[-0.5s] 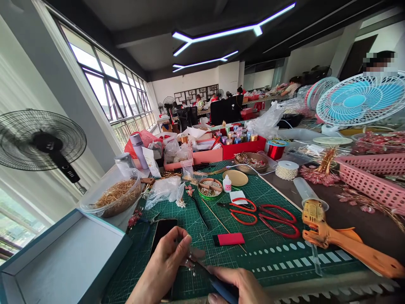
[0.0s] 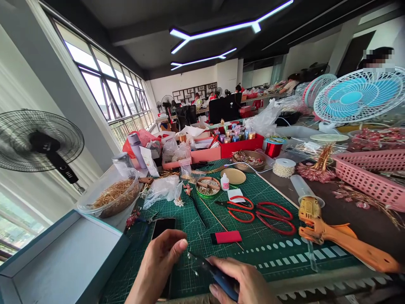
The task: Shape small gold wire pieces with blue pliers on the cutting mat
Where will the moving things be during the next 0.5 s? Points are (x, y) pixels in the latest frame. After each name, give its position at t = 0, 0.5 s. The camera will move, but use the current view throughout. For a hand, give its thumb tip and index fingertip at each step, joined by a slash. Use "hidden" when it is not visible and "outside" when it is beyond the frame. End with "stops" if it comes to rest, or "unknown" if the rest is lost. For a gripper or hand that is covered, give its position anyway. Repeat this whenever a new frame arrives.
left hand: (190, 241)/(188, 246) (191, 251)/(193, 259)

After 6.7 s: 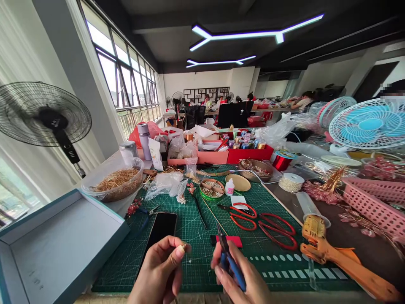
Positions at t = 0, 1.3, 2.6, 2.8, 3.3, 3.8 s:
small beaded gold wire piece: (189, 252) (198, 250) (197, 253) (195, 254) (193, 255) (196, 250)
left hand: (186, 241)/(186, 252) (190, 235)/(196, 239) (195, 244)/(196, 241) (191, 239)/(190, 238) (189, 244)/(186, 242) (191, 239)/(195, 240)

